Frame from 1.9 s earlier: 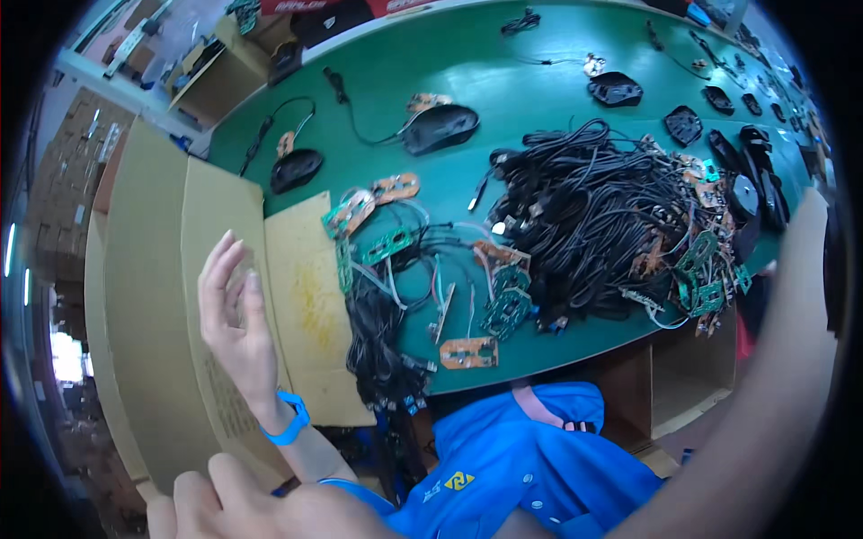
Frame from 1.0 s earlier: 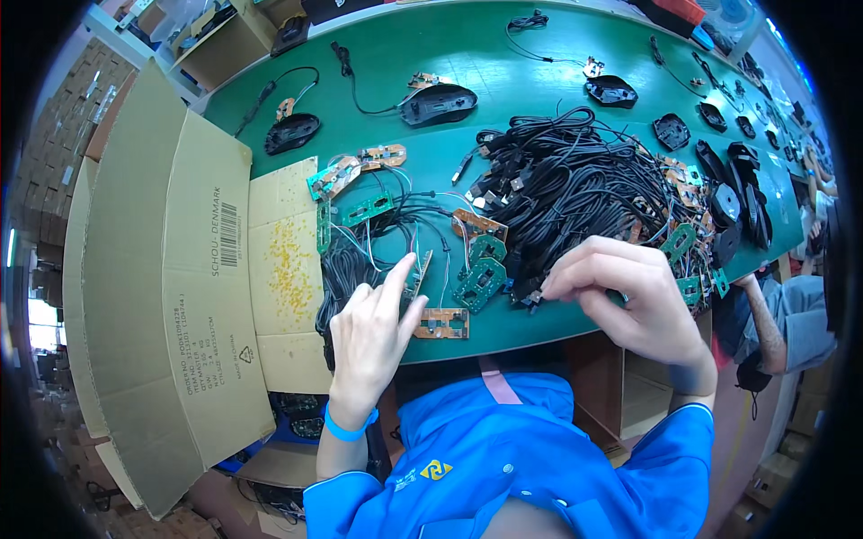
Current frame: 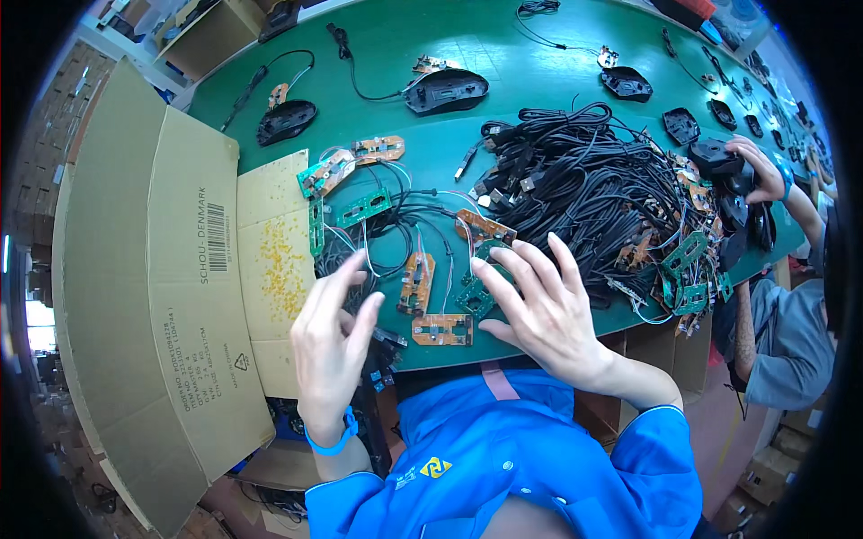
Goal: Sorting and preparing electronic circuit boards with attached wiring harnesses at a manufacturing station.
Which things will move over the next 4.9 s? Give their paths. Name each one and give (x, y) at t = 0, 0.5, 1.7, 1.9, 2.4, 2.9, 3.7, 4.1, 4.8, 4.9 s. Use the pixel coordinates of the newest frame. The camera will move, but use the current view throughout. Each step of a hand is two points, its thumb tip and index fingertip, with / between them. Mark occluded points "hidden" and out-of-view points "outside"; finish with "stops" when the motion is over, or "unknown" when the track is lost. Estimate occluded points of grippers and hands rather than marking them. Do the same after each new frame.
wired green circuit board: (477, 295) (480, 286) (459, 269) (457, 271) (453, 276) (453, 280) (457, 286) (452, 285) (451, 263) (454, 266)
left hand: (370, 303)/(362, 259) (416, 336)/(396, 288) (465, 293)/(450, 260) (463, 291)/(448, 255) (461, 294)/(445, 255) (461, 298)/(444, 258) (461, 302)/(451, 259) (457, 298)/(448, 253) (449, 290)/(443, 262) (451, 293)/(446, 268)
right hand: (498, 305)/(480, 266) (508, 299)/(485, 252) (476, 276)/(474, 262) (472, 275)/(472, 260) (469, 278)/(467, 260) (469, 282)/(467, 265) (476, 280)/(475, 268) (473, 277)/(472, 266) (480, 258)/(480, 247) (428, 225)/(427, 217)

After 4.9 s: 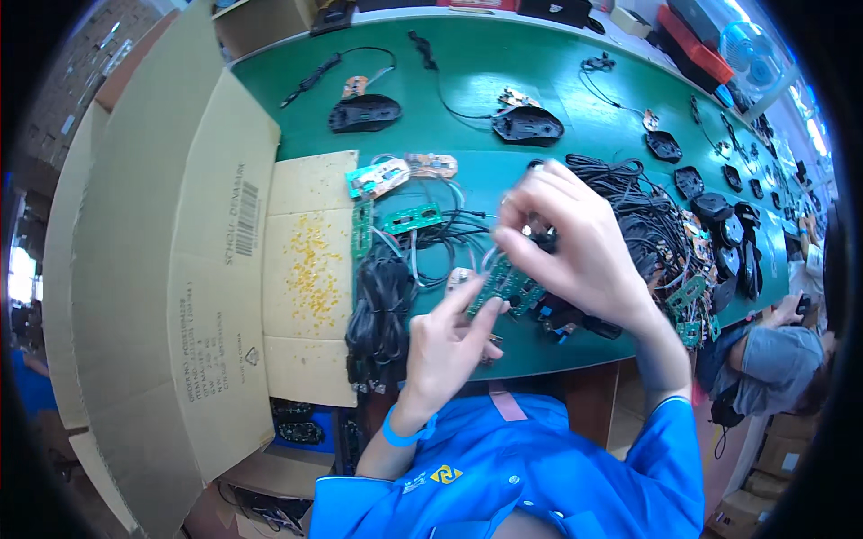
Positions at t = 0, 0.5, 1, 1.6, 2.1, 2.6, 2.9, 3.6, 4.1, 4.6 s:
wired green circuit board: (496, 286) (486, 298) (475, 311) (410, 253) (423, 274) stops
wired green circuit board: hidden hidden hidden (520, 291) (526, 297) (536, 275) (513, 282) (497, 278) (497, 284) (495, 288)
left hand: (497, 309)/(490, 286) (487, 337)/(484, 318) (469, 335)/(464, 304) (398, 246)/(397, 222) (435, 300)/(443, 265) (503, 321)/(492, 277) (517, 303)/(500, 267) (497, 305)/(484, 276) (493, 306)/(488, 270) (490, 309)/(488, 272)
right hand: (505, 242)/(508, 234) (323, 305)/(320, 295) (453, 218)/(448, 198) (543, 282)/(542, 264) (544, 292)/(541, 272) (538, 267)/(534, 238) (520, 264)/(513, 231) (516, 285)/(519, 271) (511, 286)/(515, 272) unknown

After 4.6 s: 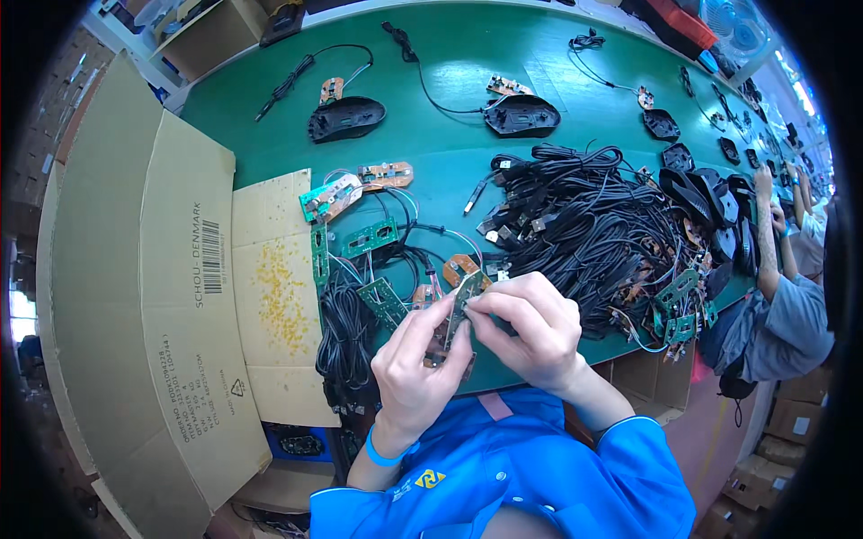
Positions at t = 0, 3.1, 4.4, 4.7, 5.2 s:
wired green circuit board: (461, 310) (461, 319) (445, 304) (438, 307) (427, 313)
left hand: (458, 331)/(451, 295) (463, 336)/(453, 299) (447, 335)/(437, 290) (447, 327)/(436, 291) (451, 344)/(444, 328)

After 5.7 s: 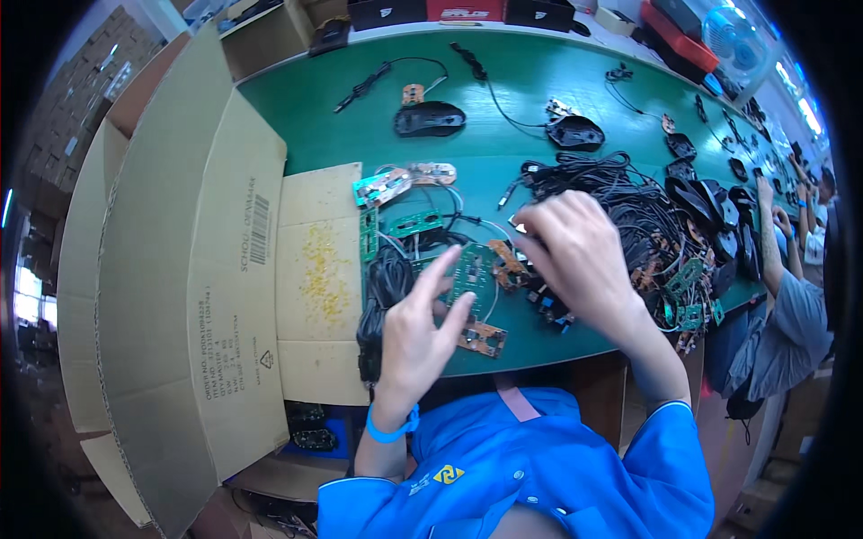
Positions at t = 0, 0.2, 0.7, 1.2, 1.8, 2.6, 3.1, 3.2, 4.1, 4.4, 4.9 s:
wired green circuit board: (472, 280) (447, 262) (427, 266) (468, 261) (434, 273) stops
wired circuit board, orange and green: (506, 263) (501, 260) (485, 259) (518, 203) (500, 235) (485, 286) (488, 289) stops
left hand: (461, 303)/(450, 251) (440, 288)/(422, 236) (418, 283)/(396, 234) (462, 279)/(447, 233) (502, 282)/(488, 249) (491, 304)/(484, 272) (490, 302)/(493, 255) (491, 302)/(495, 253) (490, 305)/(491, 256) (488, 309)/(485, 288) (489, 307)/(491, 259)
right hand: (520, 240)/(524, 219) (516, 279)/(520, 247) (501, 273)/(501, 234) (550, 204)/(531, 186) (528, 252)/(508, 219) (502, 286)/(505, 272) (502, 286)/(506, 271) (502, 287)/(508, 273) stops

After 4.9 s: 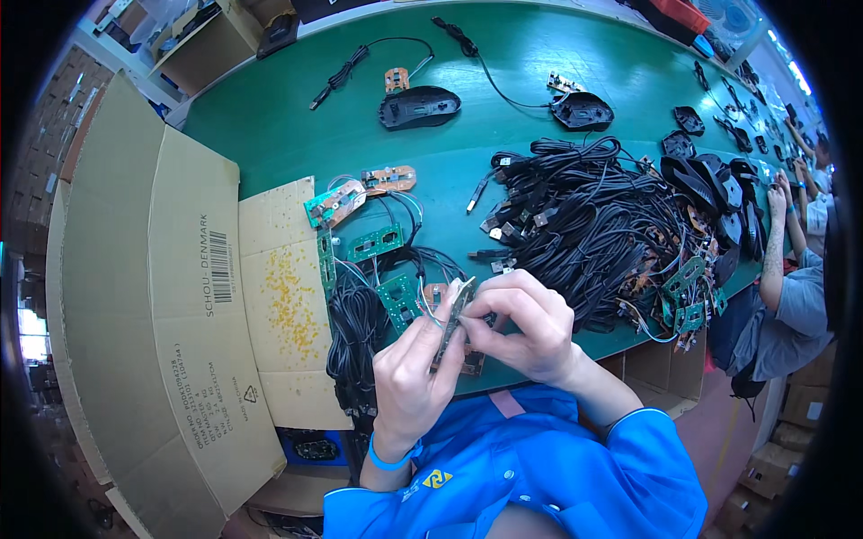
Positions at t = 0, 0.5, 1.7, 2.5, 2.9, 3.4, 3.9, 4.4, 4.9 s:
wired circuit board, orange and green: (453, 322) (453, 314) hidden (423, 302) (394, 306) (406, 302) (397, 305) stops
wired green circuit board: hidden hidden hidden (475, 316) (472, 311) (473, 268) (481, 268) (486, 209) (486, 209)
left hand: (457, 335)/(453, 286) (450, 332)/(452, 284) (463, 341)/(473, 342) (426, 328)/(438, 310) (411, 330)/(420, 304) (422, 325)/(427, 293) (483, 300)/(475, 276) (348, 353)/(343, 330) (342, 353)/(342, 331)
right hand: (468, 320)/(469, 308) (470, 318)/(470, 309) (306, 304)/(305, 300) (448, 221)/(431, 198) (488, 310)/(486, 286) (488, 274)/(483, 251) (489, 228)/(479, 200) (444, 327)/(428, 303) (439, 338)/(416, 303)

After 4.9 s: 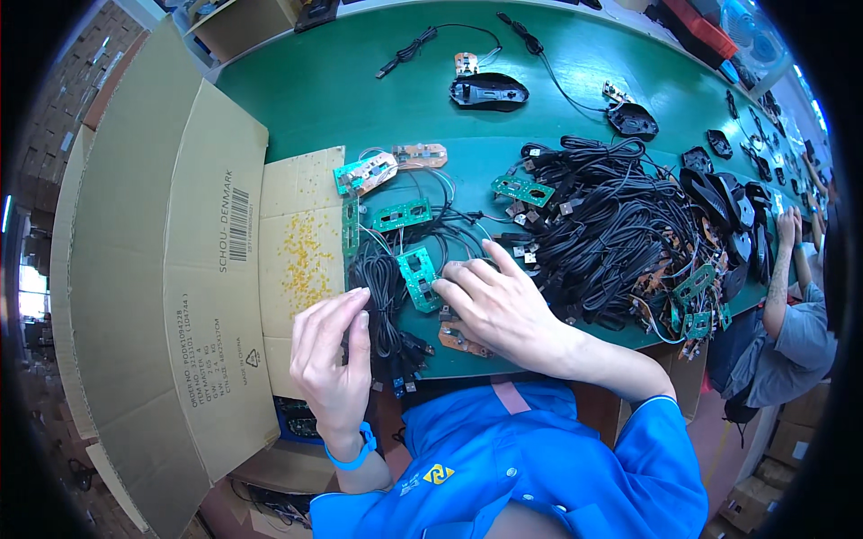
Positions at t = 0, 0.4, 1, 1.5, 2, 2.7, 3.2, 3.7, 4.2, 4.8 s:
wired circuit board, orange and green: hidden hidden hidden (480, 253) (480, 264) (479, 282) stops
wired circuit board, orange and green: (419, 279) (422, 280) (425, 269) (436, 271) stops
wired orange circuit board: (419, 156) (419, 156) (419, 156) (419, 156) (419, 156) (415, 156) (443, 152) (462, 215) (483, 267) (476, 209)
wired orange circuit board: (371, 174) (371, 174) (371, 174) (371, 174) (371, 174) (371, 174) (381, 176) (388, 179) (406, 212) (416, 252)
left hand: (363, 320)/(367, 296) (354, 320)/(355, 297) (353, 320)/(353, 297) (343, 311)/(340, 290) (338, 317)/(334, 295) (321, 241)/(318, 211) (370, 189)/(372, 156) (375, 193)/(380, 170) (388, 216)/(390, 218) (359, 225)/(362, 222)
right hand: (458, 317)/(441, 279) (452, 317)/(435, 275) (451, 297)/(441, 264) (485, 222)/(472, 204) (467, 244)/(459, 217) (433, 157)/(419, 137) (451, 164)/(442, 144) (476, 231)/(443, 227) (488, 291)/(456, 305) (490, 246)/(460, 245)

